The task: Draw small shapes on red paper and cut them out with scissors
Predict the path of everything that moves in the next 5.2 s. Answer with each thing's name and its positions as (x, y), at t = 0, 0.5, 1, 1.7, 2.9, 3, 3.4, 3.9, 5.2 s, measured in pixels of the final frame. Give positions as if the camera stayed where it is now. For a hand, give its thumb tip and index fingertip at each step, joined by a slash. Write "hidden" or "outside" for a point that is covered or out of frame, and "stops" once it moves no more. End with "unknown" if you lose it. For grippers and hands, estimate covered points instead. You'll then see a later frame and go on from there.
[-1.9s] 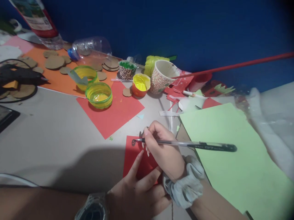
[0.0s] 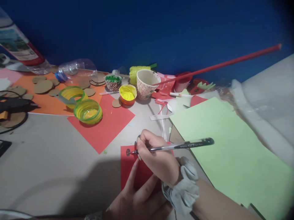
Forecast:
left hand: (166, 202)/(170, 196) (167, 204)/(170, 197) (168, 204)/(173, 197) (166, 202)/(173, 198) (164, 202)/(169, 201) (164, 202)/(168, 202) (164, 204)/(171, 201) (165, 206)/(171, 201) (164, 202)/(169, 203)

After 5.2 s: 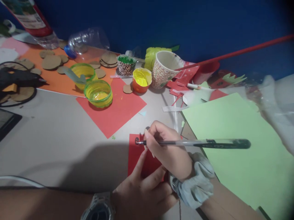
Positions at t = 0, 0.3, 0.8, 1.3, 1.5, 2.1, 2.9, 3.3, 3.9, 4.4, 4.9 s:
black and clear pen: (194, 144) (193, 140) (196, 139) (195, 145) (195, 146) (204, 153) (196, 148) (197, 147) (202, 148) (203, 146) (205, 146)
left hand: (171, 193)/(174, 194) (170, 195)/(173, 193) (171, 197)/(178, 193) (168, 189)/(171, 183) (169, 188)/(171, 183) unknown
right hand: (145, 133)/(154, 143) (145, 133)/(153, 143) (147, 134)/(154, 143) (151, 124)/(153, 130) (147, 130)/(153, 138) (147, 131)/(153, 143) (145, 132)/(152, 141) (146, 131)/(155, 141) (149, 132)/(157, 139) stops

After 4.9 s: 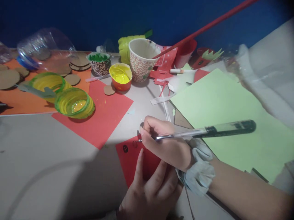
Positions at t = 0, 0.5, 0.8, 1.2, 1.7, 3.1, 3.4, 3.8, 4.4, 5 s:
black and clear pen: (198, 133) (198, 130) (199, 131) (194, 147) (199, 141) (202, 135) (204, 137) (203, 137) (203, 136) (205, 135)
left hand: (174, 190)/(181, 178) (185, 205)/(179, 180) (177, 183)/(178, 178) (176, 181)/(178, 179) (176, 184)/(179, 178) (177, 188)/(181, 179) (179, 194)/(181, 181) (184, 202)/(179, 181) (188, 209)/(178, 182) (189, 211)/(179, 183)
right hand: (143, 132)/(151, 138) (143, 133)/(152, 138) (142, 132)/(153, 140) (138, 138)/(148, 144) (142, 136)/(151, 144) (141, 135)/(151, 142) (142, 135)/(152, 143) (142, 134)/(151, 142) (142, 137)/(151, 144) (143, 137)/(151, 144)

